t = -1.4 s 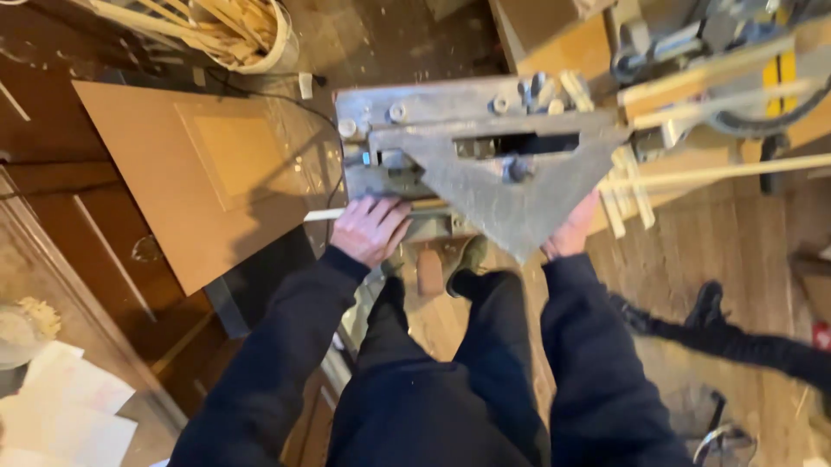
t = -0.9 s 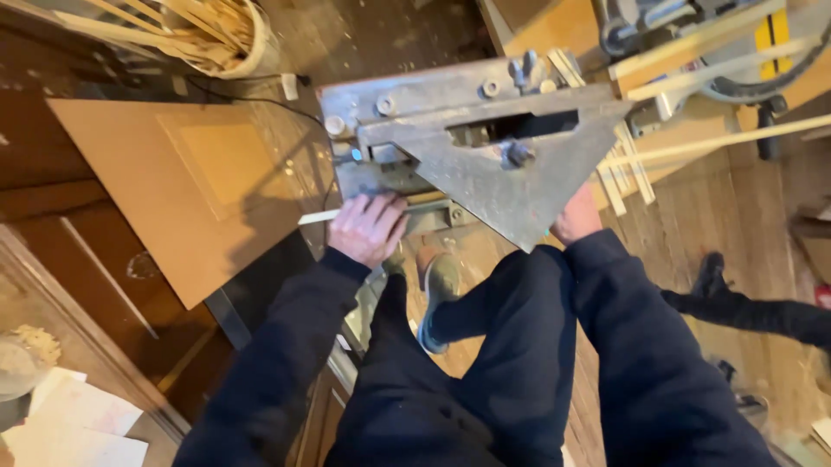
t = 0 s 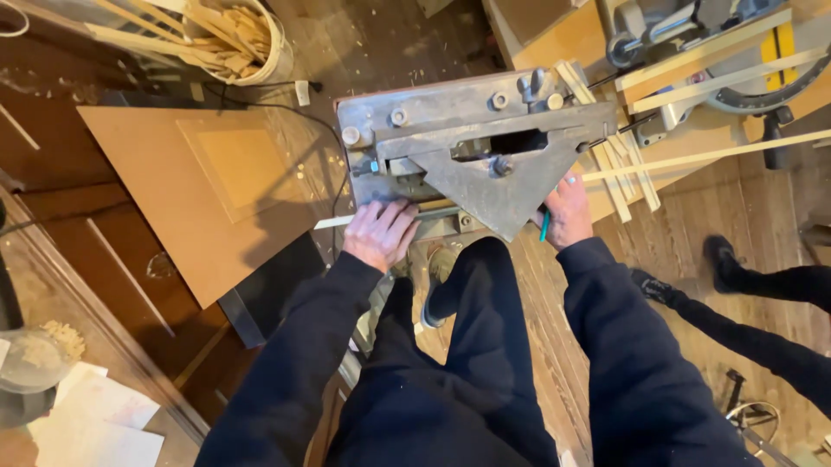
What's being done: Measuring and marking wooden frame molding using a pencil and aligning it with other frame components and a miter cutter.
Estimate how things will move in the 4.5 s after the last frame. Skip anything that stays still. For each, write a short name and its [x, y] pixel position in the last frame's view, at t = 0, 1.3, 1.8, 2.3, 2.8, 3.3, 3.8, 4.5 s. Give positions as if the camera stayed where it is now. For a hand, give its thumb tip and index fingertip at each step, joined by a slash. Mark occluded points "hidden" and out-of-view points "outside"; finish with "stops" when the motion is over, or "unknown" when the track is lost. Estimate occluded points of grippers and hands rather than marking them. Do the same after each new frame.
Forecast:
teal pencil: [545, 226] [548, 199] [577, 215] [791, 239] [758, 185] [604, 244] [580, 185] [579, 185]
long wooden molding strip: [688, 158] [719, 177] [717, 181] [802, 192] [768, 159] [748, 139] stops
left hand: [413, 218]/[413, 205] [412, 210]/[412, 199] [412, 209]/[414, 198] [412, 206]/[412, 196] [414, 212]/[415, 198] [417, 211]/[422, 194] stops
right hand: [530, 207]/[535, 185] [509, 207]/[530, 192] [556, 217]/[559, 202] [768, 215]/[782, 195] [717, 172]/[731, 159] [603, 209]/[590, 202] [574, 165]/[565, 162] [580, 156]/[563, 162]

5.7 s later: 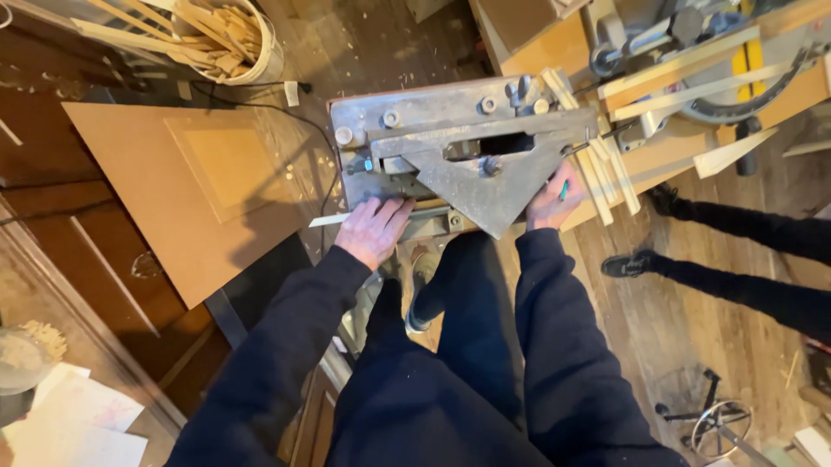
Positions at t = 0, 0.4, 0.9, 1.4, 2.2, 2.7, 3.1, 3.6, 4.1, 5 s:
teal pencil: [565, 189] [567, 183] [567, 193] [563, 185] [564, 177] [565, 183] [567, 184] [567, 189] [564, 178] [591, 147]
short mitered wooden molding piece: [383, 213] [373, 206] [378, 215] [380, 210] [380, 207] [379, 210] [379, 208] [380, 214] [371, 207] [449, 334]
left hand: [400, 221]/[411, 197] [391, 225]/[404, 197] [393, 222]/[407, 195] [393, 224]/[407, 195] [395, 220]/[408, 193] [393, 223]/[409, 193] [394, 222]/[409, 194] [398, 220]/[409, 196] [395, 217]/[399, 200] [441, 334]/[451, 310]
right hand: [564, 163]/[548, 163] [564, 161]/[549, 159] [550, 165]/[554, 154] [551, 162]/[544, 163] [563, 154]/[545, 154] [561, 158]/[543, 163] [562, 157]/[546, 158] [569, 159]/[548, 167] [565, 161]/[551, 165] [598, 122]/[612, 111]

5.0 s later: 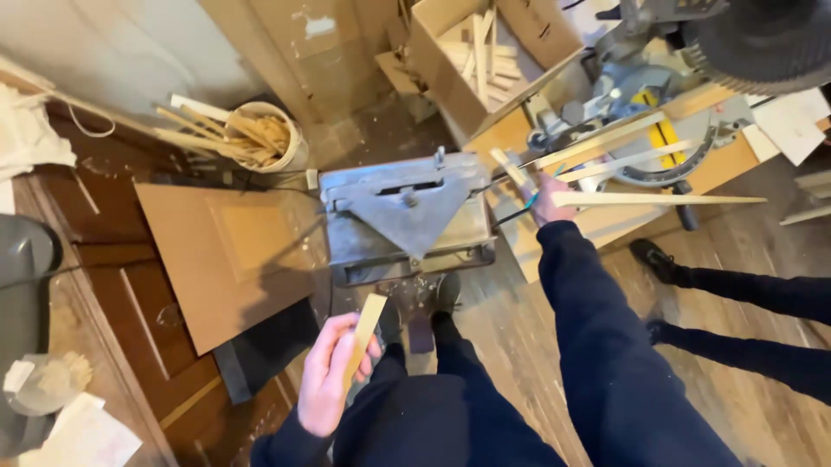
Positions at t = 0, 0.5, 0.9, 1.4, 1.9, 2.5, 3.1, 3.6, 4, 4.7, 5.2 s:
teal pencil: [531, 204] [551, 233] [562, 392] [480, 389] [512, 244] [495, 218] [486, 212] [602, 154] [652, 217] [703, 279] [728, 320]
short mitered wooden molding piece: [362, 337] [366, 356] [424, 350] [420, 299] [429, 154] [437, 175] [406, 141] [472, 80] [535, 43] [483, 52] [483, 52]
short mitered wooden molding piece: [515, 175] [530, 195] [506, 383] [419, 333] [449, 177] [450, 188] [425, 149] [520, 82] [585, 177] [645, 264] [647, 279]
left hand: [352, 335]/[366, 318] [360, 344]/[381, 322] [421, 330]/[448, 318] [399, 302]/[426, 275] [435, 218]/[445, 172] [436, 224]/[435, 182] [419, 183]/[437, 159] [415, 203]/[386, 92] [336, 374]/[343, 350] [643, 287]/[625, 235] [647, 290]/[639, 262]
right hand: [531, 183]/[542, 174] [538, 224]/[553, 214] [526, 383]/[507, 357] [441, 371]/[411, 343] [439, 249]/[454, 215] [434, 227]/[442, 181] [421, 212]/[434, 178] [517, 157]/[531, 116] [542, 44]/[545, 47] [654, 298]/[639, 268] [661, 332]/[671, 287]

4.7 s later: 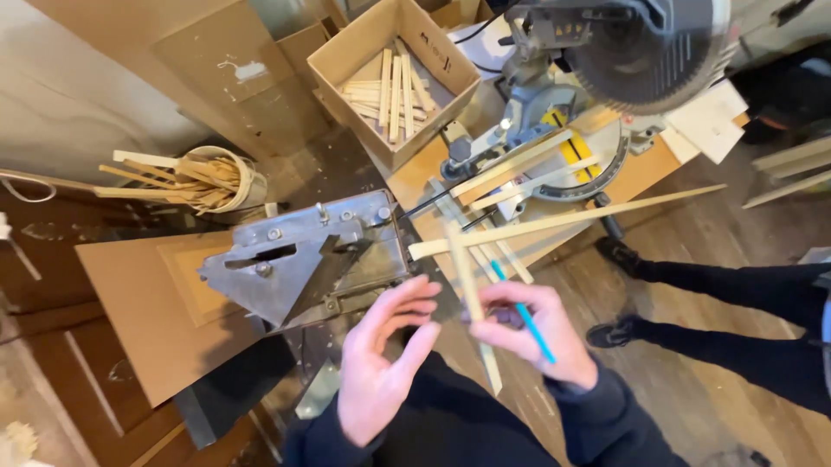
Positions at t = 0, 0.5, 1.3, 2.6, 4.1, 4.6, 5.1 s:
teal pencil: [522, 311] [528, 354] [585, 239] [440, 320] [345, 346] stops
long wooden molding strip: [565, 218] [565, 218] [578, 228] [387, 321] [317, 355] [325, 350] [327, 356]
short mitered wooden molding piece: [473, 301] [458, 320] [406, 363] [166, 453] outside outside outside
left hand: [438, 332]/[427, 283] [454, 332]/[458, 302] [418, 372]/[415, 350] outside outside outside outside
right hand: [478, 333]/[470, 305] [470, 370]/[477, 327] [547, 253]/[552, 218] [407, 347]/[383, 318] [301, 390]/[283, 358] [305, 387]/[289, 358] [304, 392]/[289, 364]

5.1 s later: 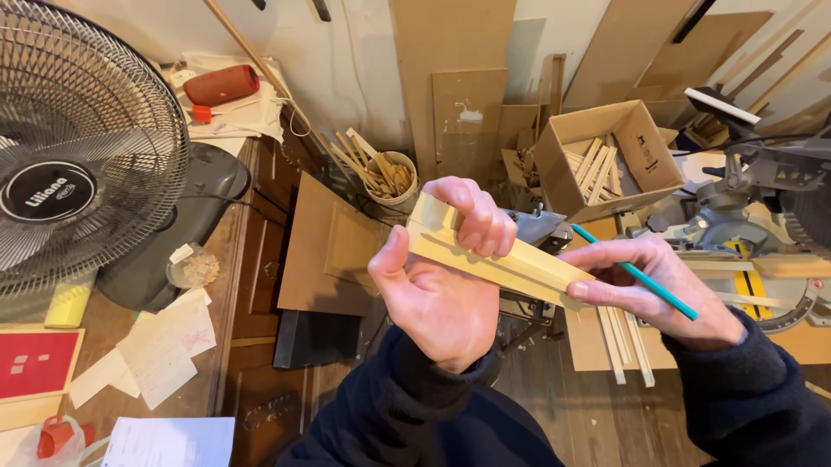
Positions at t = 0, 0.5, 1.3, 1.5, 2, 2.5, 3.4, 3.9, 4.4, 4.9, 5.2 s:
teal pencil: [634, 271] [644, 280] [620, 336] [621, 337] [614, 336] [610, 335] [611, 331] [616, 332] [626, 331] [644, 335] [650, 338]
long wooden molding strip: [587, 282] [607, 294] [631, 309] [630, 309] [627, 308] [625, 308] [630, 307] [637, 308] [640, 302] [657, 293] [662, 295]
short mitered wooden molding piece: [491, 266] [490, 271] [509, 277] [514, 275] [506, 277] [503, 278] [502, 276] [507, 277] [495, 274] stops
left hand: [390, 226]/[463, 219] [396, 238]/[452, 246] [436, 295]/[451, 213] [472, 273]/[459, 236] [464, 270]/[457, 250] [461, 270]/[450, 245] [423, 249]/[437, 221] [436, 255]/[443, 220] [525, 302]/[539, 243] [530, 295]/[529, 243] [531, 290]/[520, 228]
right hand: [574, 290]/[555, 272] [561, 299]/[573, 252] [546, 300]/[567, 278] [549, 299]/[569, 279] [543, 297]/[562, 282] [541, 296]/[557, 279] [538, 298]/[556, 278] [544, 295]/[563, 275] [547, 300]/[565, 278] [576, 294]/[599, 277] [580, 296]/[606, 281]

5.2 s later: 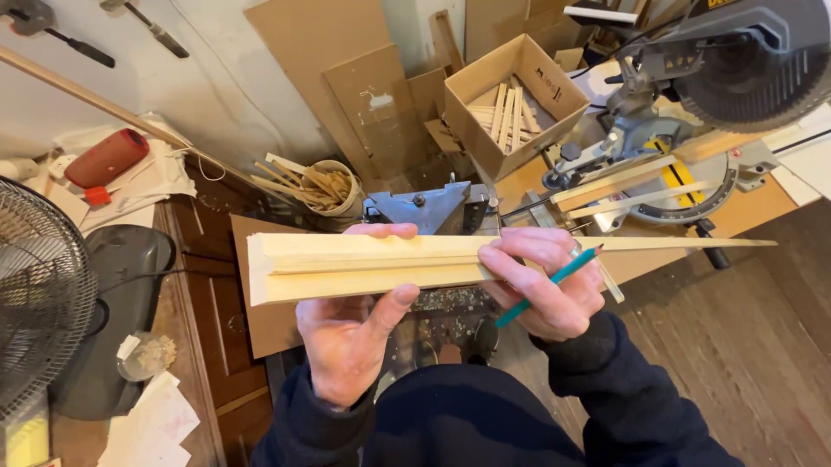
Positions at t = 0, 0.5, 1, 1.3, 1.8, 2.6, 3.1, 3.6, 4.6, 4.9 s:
teal pencil: [548, 287] [564, 262] [566, 258] [569, 254] [582, 293] [589, 279] [600, 280] [587, 239] [542, 270] [670, 315]
long wooden molding strip: [539, 245] [542, 254] [540, 247] [543, 241] [553, 230] [556, 233] [555, 232] [537, 235] [555, 230] [549, 230]
short mitered wooden molding piece: [383, 280] [396, 289] [382, 286] [369, 283] [363, 265] [372, 267] [372, 268] [363, 268] [378, 251] [523, 268]
left hand: [415, 290]/[382, 233] [416, 300]/[384, 242] [416, 297]/[385, 232] [481, 287]/[465, 230] [475, 264]/[451, 214] [482, 268]/[458, 218] [481, 269]/[457, 219] [473, 273]/[451, 220] [480, 276]/[462, 216] [463, 238]/[457, 220]
right hand: [479, 267]/[488, 249] [489, 306]/[499, 248] [499, 290]/[500, 251] [503, 287]/[504, 245] [564, 285]/[555, 261] [558, 274]/[561, 262] [562, 274]/[565, 261] [532, 264]/[531, 218] [499, 276]/[508, 247] [590, 312]/[621, 292]

